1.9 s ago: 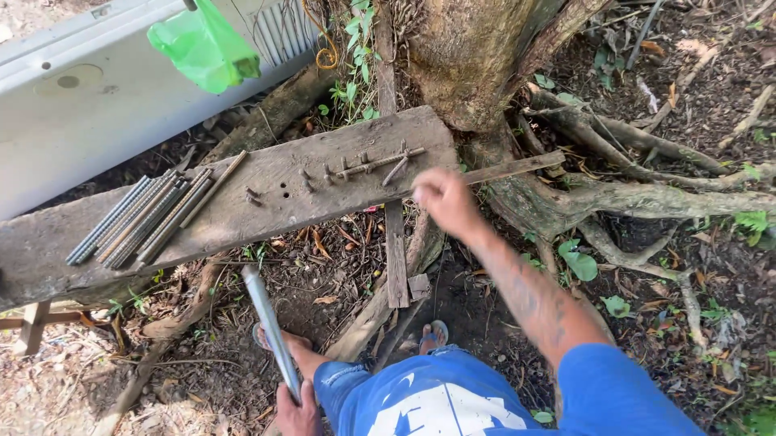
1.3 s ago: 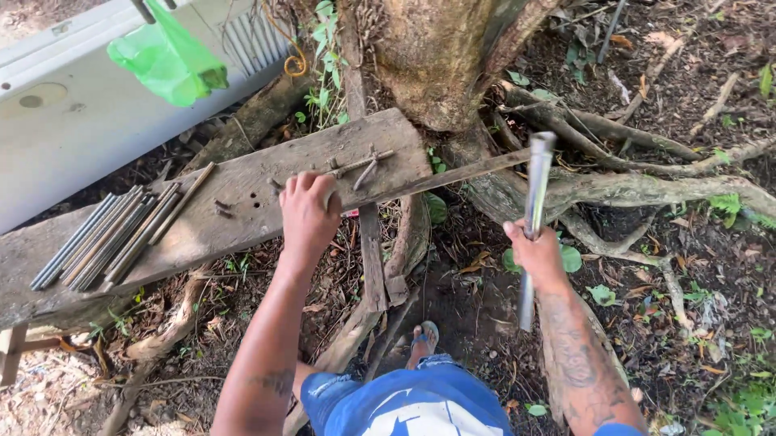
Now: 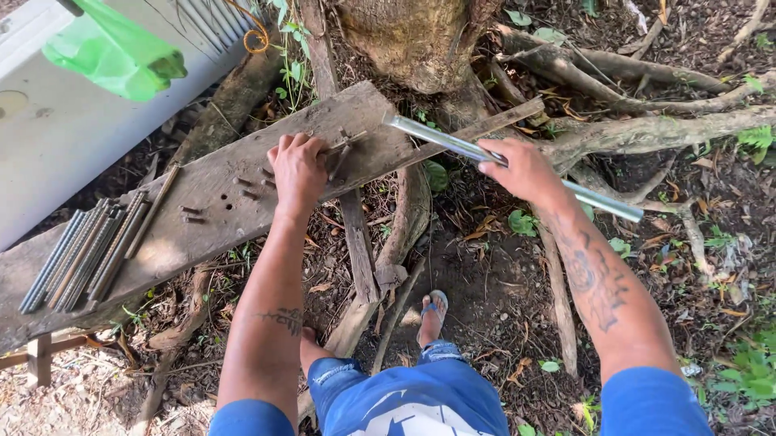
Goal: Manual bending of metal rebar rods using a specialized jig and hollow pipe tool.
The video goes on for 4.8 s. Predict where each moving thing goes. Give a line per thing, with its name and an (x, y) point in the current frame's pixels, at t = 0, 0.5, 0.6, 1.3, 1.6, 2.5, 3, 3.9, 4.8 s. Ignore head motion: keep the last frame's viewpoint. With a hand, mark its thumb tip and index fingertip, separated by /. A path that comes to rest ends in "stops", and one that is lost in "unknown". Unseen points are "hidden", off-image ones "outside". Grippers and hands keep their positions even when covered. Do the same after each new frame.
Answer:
shiny hollow metal pipe: (512, 167) (509, 143) (508, 141) (474, 115) (480, 120) (477, 133) (476, 135) (460, 148) (461, 152)
short rusty rebar rod: (330, 149) (329, 151) (329, 153) (326, 153) (328, 152) (331, 150) (329, 141) (317, 139) (317, 141)
left hand: (322, 155)/(325, 147) (320, 158)/(322, 151) (320, 158)/(322, 152) (317, 157)/(319, 150) (320, 158)/(321, 149) (326, 155)/(323, 148) (323, 147)/(321, 142) (315, 144)/(313, 139) (315, 144)/(312, 139)
right hand: (482, 171)/(478, 147) (482, 155)/(470, 132) (482, 153)/(468, 131) (463, 126)/(441, 113) (465, 130)/(444, 117) (556, 128)/(565, 125) (561, 142)/(568, 146) (538, 160)/(543, 163) (532, 167)/(538, 170)

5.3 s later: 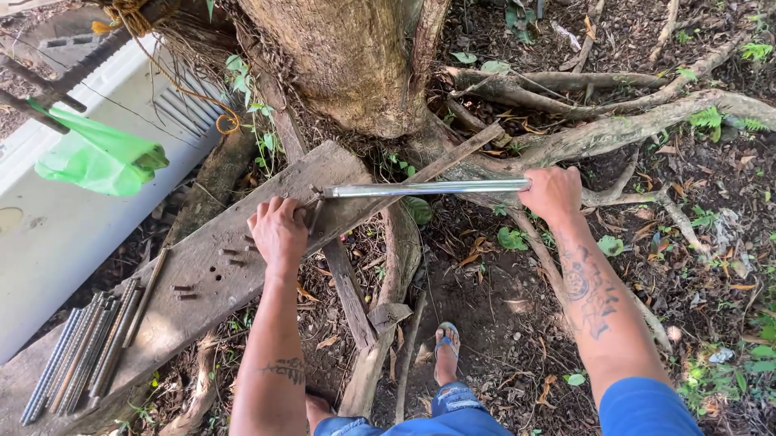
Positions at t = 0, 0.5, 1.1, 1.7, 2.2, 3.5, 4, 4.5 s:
shiny hollow metal pipe: (446, 188) (431, 205) (429, 178) (435, 240) (438, 243) hidden hidden (466, 362)
short rusty rebar rod: (304, 203) (293, 226) (291, 193) (328, 187) (328, 174) hidden hidden hidden
left hand: (302, 209)/(299, 205) (456, 208)/(458, 191) (509, 182)/(513, 174) (492, 301)/(497, 297) (506, 305)/(502, 305) unknown
right hand: (521, 189)/(523, 185) (503, 209)/(513, 203) (527, 181)/(527, 179) (502, 313)/(511, 311) (494, 329)/(503, 322) (524, 430)/outside outside outside

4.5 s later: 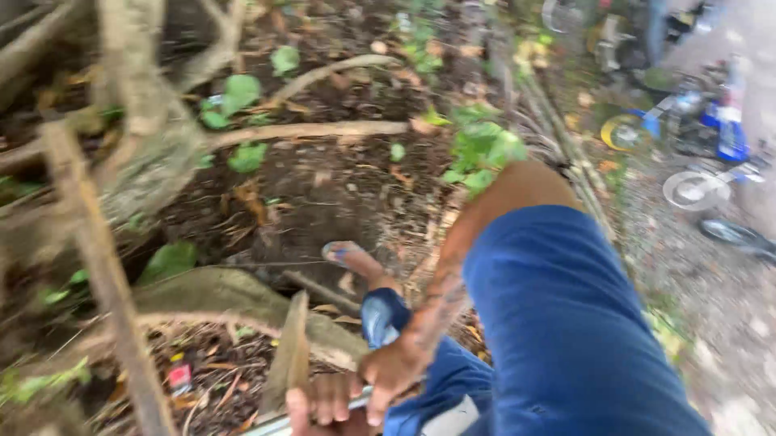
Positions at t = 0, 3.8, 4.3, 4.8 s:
shiny hollow metal pipe: (285, 424) outside outside (318, 397)
left hand: outside outside (415, 427)/outside (418, 409)/(404, 422)
right hand: (378, 414)/(375, 398) outside outside outside

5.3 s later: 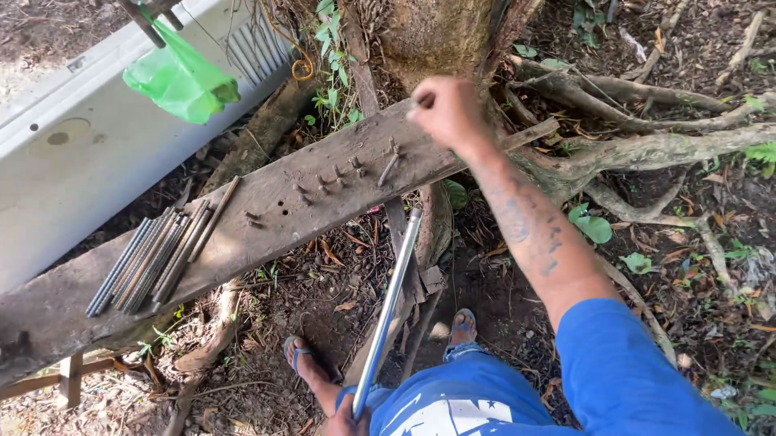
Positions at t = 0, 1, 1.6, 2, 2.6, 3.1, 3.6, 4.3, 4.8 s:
shiny hollow metal pipe: (387, 312) (395, 316) (398, 312) (392, 305) (435, 221) (465, 190) (494, 182) (486, 144) (462, 112)
short rusty rebar rod: (418, 105) (386, 162) (385, 163) (384, 164) (363, 153) (335, 149) (334, 145) (326, 150) (326, 151)
left hand: (364, 409)/(360, 398) (375, 419)/(367, 406) (381, 414)/(370, 410) (379, 402)/(368, 409) (396, 281)/(387, 276) (318, 176)/(304, 175) (310, 169)/(302, 168) stops
right hand: (413, 109)/(413, 109) (413, 150)/(411, 148) (417, 152)/(411, 149) (414, 155)/(409, 154) (424, 239)/(422, 231) (486, 229)/(491, 200) (502, 200)/(498, 171) (501, 154)/(489, 138) (481, 108)/(468, 108)

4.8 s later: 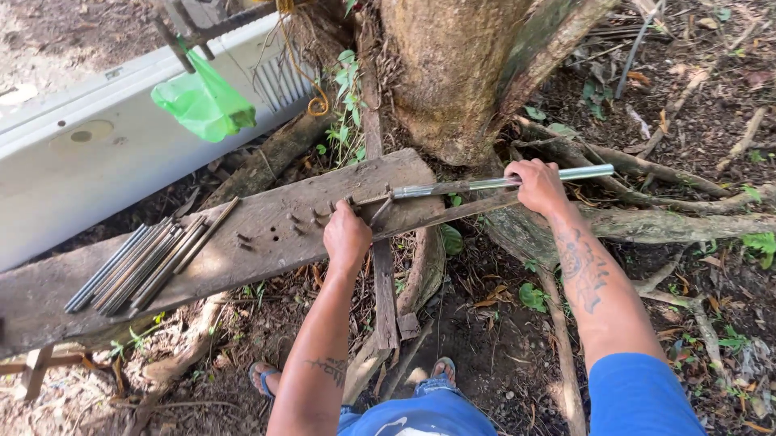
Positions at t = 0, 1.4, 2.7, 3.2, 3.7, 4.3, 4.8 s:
shiny hollow metal pipe: (502, 182) (508, 185) (516, 182) (515, 193) (511, 192) (518, 193) (506, 228)
short rusty rebar rod: (373, 200) (381, 201) (383, 201) (385, 200) stops
right hand: (521, 181)/(508, 180) (533, 191)/(517, 185) (546, 183)/(526, 177) (548, 197)/(539, 194) (565, 190)/(577, 195) (591, 198)/(602, 203) (583, 262)/(593, 260)

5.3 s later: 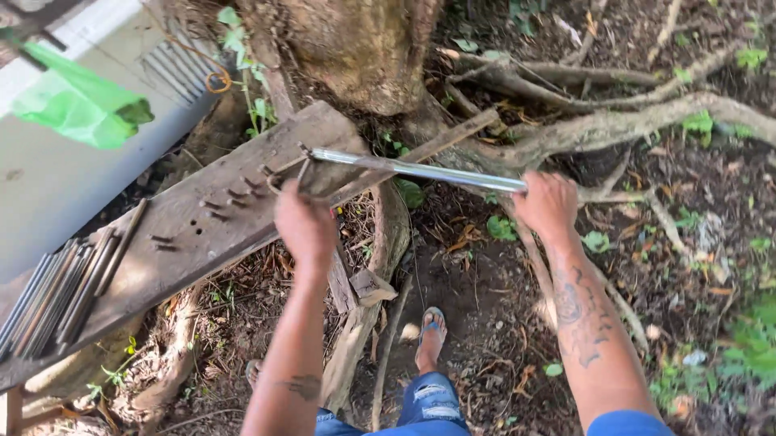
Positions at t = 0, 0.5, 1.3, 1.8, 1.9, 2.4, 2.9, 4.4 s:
shiny hollow metal pipe: (434, 173) (437, 170) (442, 177) (443, 174) (441, 174) (439, 175) (434, 178) (408, 215)
short rusty rebar rod: (291, 165) (292, 155) (290, 162) (296, 163) (296, 164) (297, 169) (293, 166) (308, 134)
left hand: (309, 197)/(308, 186) (477, 202)/(487, 177) (284, 167)/(281, 163) (288, 166)/(284, 165) (287, 165)/(285, 163) (287, 175)/(286, 168) (282, 172)/(283, 168) (442, 273)/(434, 268)
right hand: (518, 190)/(527, 191) (512, 197)/(527, 195) (518, 196)/(530, 199) (519, 188)/(531, 194) (518, 187)/(530, 193) (510, 192)/(524, 190) (512, 193)/(525, 204) (448, 297)/(467, 305)

